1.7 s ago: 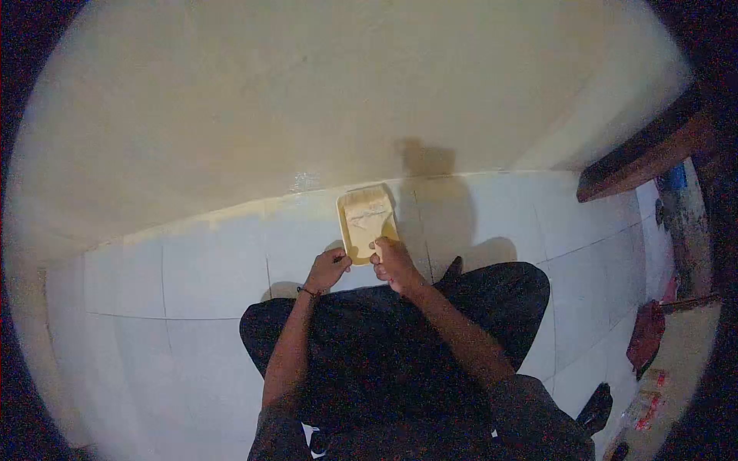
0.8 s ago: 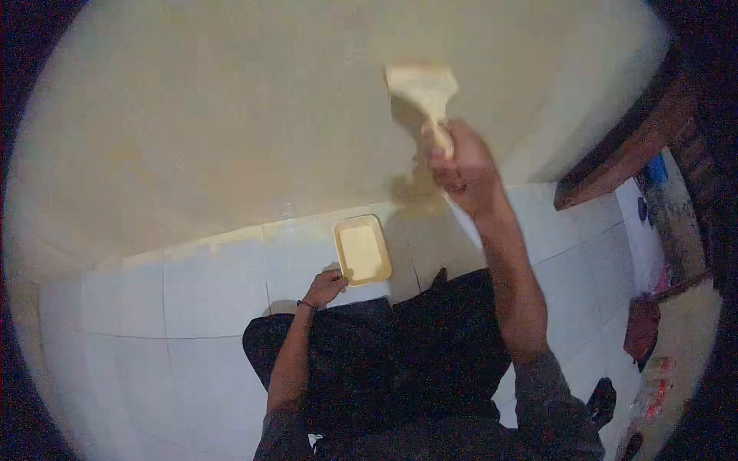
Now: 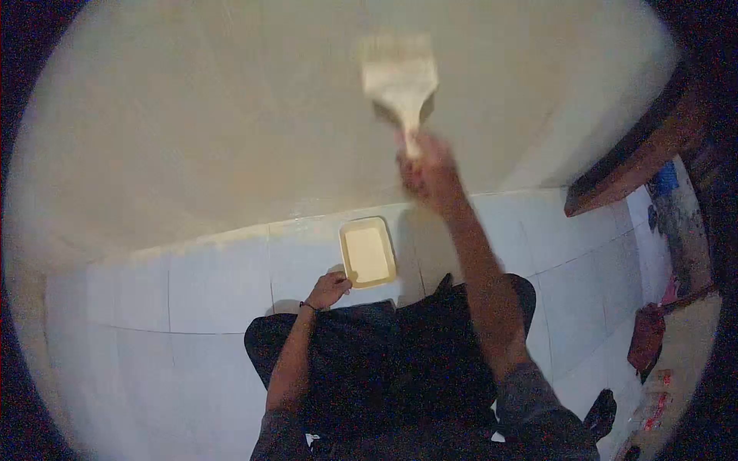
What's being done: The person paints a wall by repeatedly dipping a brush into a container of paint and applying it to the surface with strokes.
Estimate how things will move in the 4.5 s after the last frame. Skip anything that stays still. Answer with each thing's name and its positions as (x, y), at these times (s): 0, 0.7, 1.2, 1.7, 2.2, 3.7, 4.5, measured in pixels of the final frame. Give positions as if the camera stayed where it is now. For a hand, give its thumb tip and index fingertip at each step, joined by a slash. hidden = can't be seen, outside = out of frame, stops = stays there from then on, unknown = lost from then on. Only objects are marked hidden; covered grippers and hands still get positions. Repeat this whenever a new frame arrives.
wide cream paintbrush: (402, 90) (394, 220) (405, 176) (433, 28) (393, 150) (416, 98) (392, 167)
right hand: (408, 141)/(399, 144) (397, 231)/(390, 236) (416, 193)/(407, 207) (439, 46)/(416, 64) (403, 182)/(396, 194) (427, 126)/(415, 143) (396, 193)/(392, 207)

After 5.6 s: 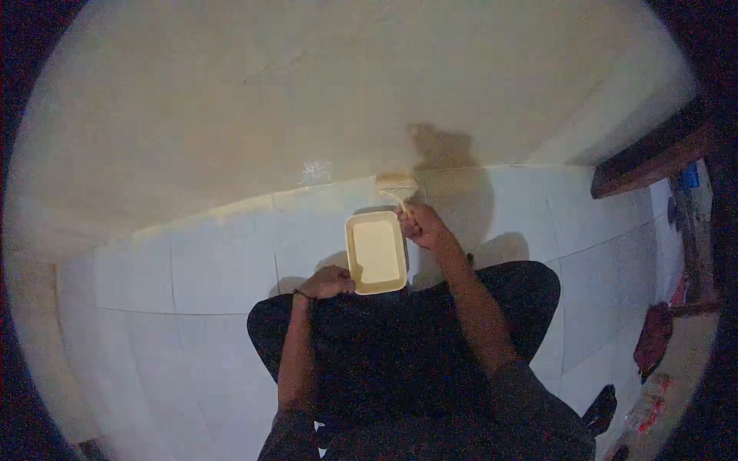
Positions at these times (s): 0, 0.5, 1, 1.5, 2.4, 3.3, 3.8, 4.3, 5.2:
wide cream paintbrush: (399, 194) (416, 159) (434, 16) (402, 156) (406, 192) (425, 58) (404, 175) (434, 194) (353, 180)
right hand: (404, 202)/(397, 212) (427, 176)/(415, 188) (446, 53)/(415, 59) (408, 192)/(402, 196) (408, 200)/(404, 207) (442, 99)/(421, 103) (414, 198)/(409, 207) (429, 200)/(424, 210) (356, 184)/(354, 194)

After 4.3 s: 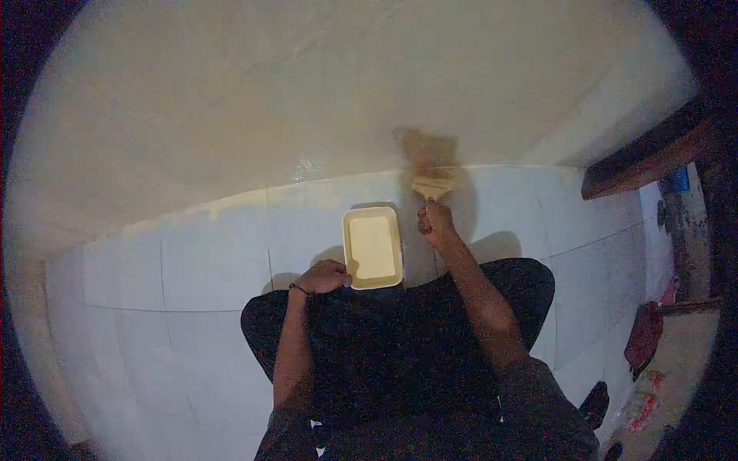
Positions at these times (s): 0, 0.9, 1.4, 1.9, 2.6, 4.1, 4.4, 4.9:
wide cream paintbrush: (431, 188) (350, 172) outside (430, 13) (449, 191) (423, 85) (482, 0) (401, 111)
right hand: (426, 194)/(421, 205) (354, 177)/(351, 187) (390, 17)/(365, 35) (438, 71)/(422, 73) (441, 199)/(437, 208) (443, 118)/(423, 133) outside (412, 154)/(403, 164)

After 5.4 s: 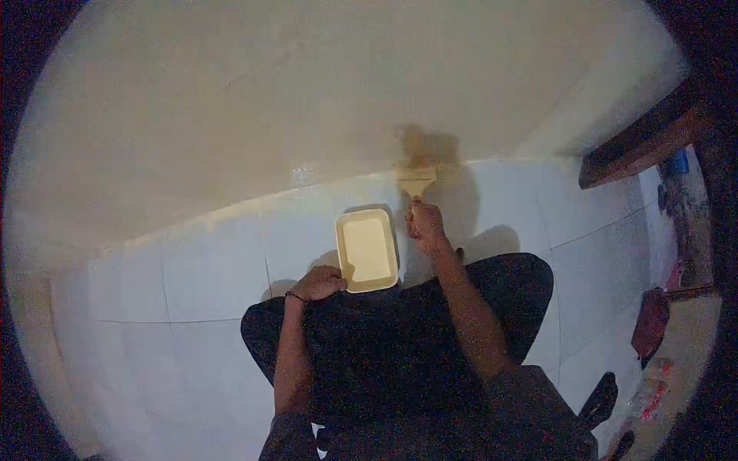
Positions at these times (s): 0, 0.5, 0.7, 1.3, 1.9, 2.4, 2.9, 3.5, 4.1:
wide cream paintbrush: (416, 186) (404, 192) (383, 189) (334, 170) outside (245, 46) (294, 178) (315, 192) (238, 66)
right hand: (409, 200)/(407, 209) (407, 200)/(402, 209) (383, 193)/(380, 204) (342, 180)/(338, 193) outside (250, 95)/(251, 108) (291, 202)/(290, 212) (313, 206)/(313, 216) (244, 115)/(244, 129)

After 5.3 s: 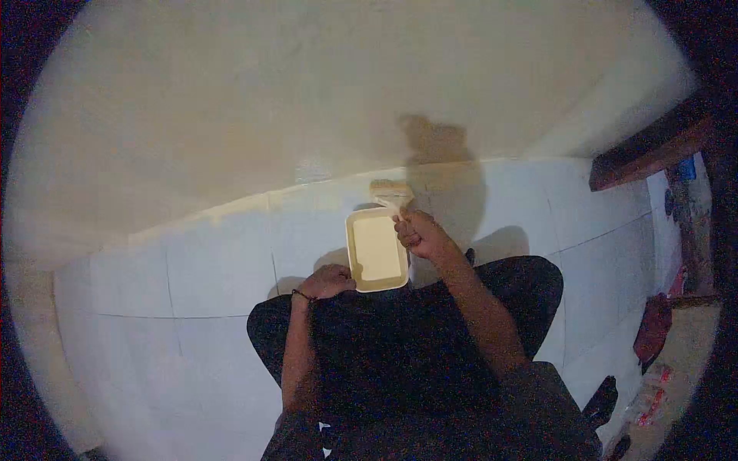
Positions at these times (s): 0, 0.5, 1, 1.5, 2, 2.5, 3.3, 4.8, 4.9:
wide cream paintbrush: (393, 199) (391, 185) (392, 176) (412, 88) (460, 34) (421, 153) (443, 190) (255, 11) (270, 6)
rectangular yellow paint container: (377, 249) (378, 248) (377, 250) (373, 252) (374, 254) (374, 253) (375, 254) (359, 243) (360, 244)
left hand: (354, 285)/(352, 280) (355, 284)/(351, 279) (356, 285)/(352, 280) (352, 284)/(350, 283) (352, 286)/(348, 285) (351, 289)/(349, 286) (352, 290)/(347, 284) (340, 274)/(339, 270) (340, 275)/(337, 271)
right hand: (402, 207)/(396, 217) (398, 194)/(392, 204) (400, 189)/(394, 201) (429, 131)/(413, 147) (477, 86)/(453, 95) (430, 187)/(424, 195) (437, 198)/(436, 209) (257, 49)/(250, 63) (275, 35)/(263, 50)

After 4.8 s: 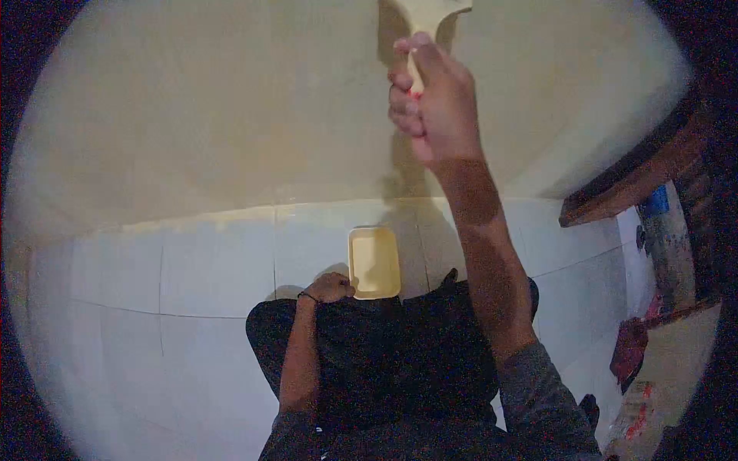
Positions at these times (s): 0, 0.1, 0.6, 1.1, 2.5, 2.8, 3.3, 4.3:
wide cream paintbrush: (426, 20) (431, 22) (399, 151) (396, 218) (527, 32) (514, 41) (424, 195) (419, 198)
right hand: (418, 47)/(395, 55) (429, 44)/(405, 51) (407, 187)/(398, 195) (406, 227)/(402, 235) (535, 26)/(504, 25) (517, 79)/(492, 79) (432, 221)/(427, 231) (421, 212)/(417, 223)

